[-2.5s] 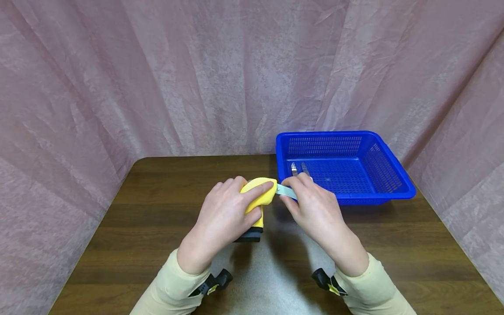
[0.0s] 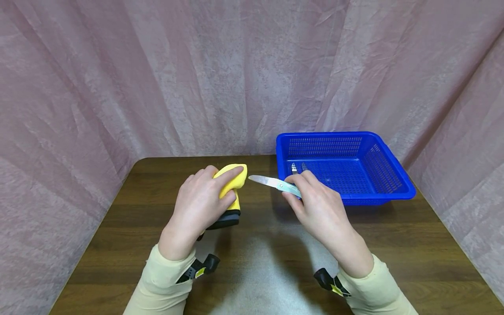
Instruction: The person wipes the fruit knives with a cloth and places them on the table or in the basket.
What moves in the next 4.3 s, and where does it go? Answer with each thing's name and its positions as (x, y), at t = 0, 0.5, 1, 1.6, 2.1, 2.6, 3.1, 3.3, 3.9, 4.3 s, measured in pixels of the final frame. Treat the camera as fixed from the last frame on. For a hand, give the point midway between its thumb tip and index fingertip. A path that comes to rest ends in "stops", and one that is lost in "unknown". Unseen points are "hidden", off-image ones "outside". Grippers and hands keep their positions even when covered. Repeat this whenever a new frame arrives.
yellow and gray cloth: (228, 192) (238, 194) (251, 203) (254, 205) (251, 205) (247, 201) (243, 199) (241, 198) (236, 197) (234, 197)
left hand: (233, 179) (243, 183) (257, 192) (260, 194) (258, 194) (253, 191) (247, 188) (247, 188) (241, 186) (237, 184)

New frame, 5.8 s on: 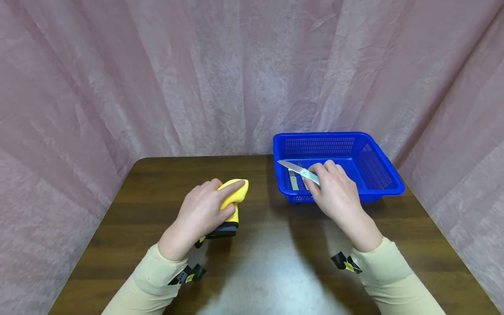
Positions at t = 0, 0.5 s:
fruit knife with light blue handle: (305, 173) (317, 164)
right hand: (305, 176) (317, 168)

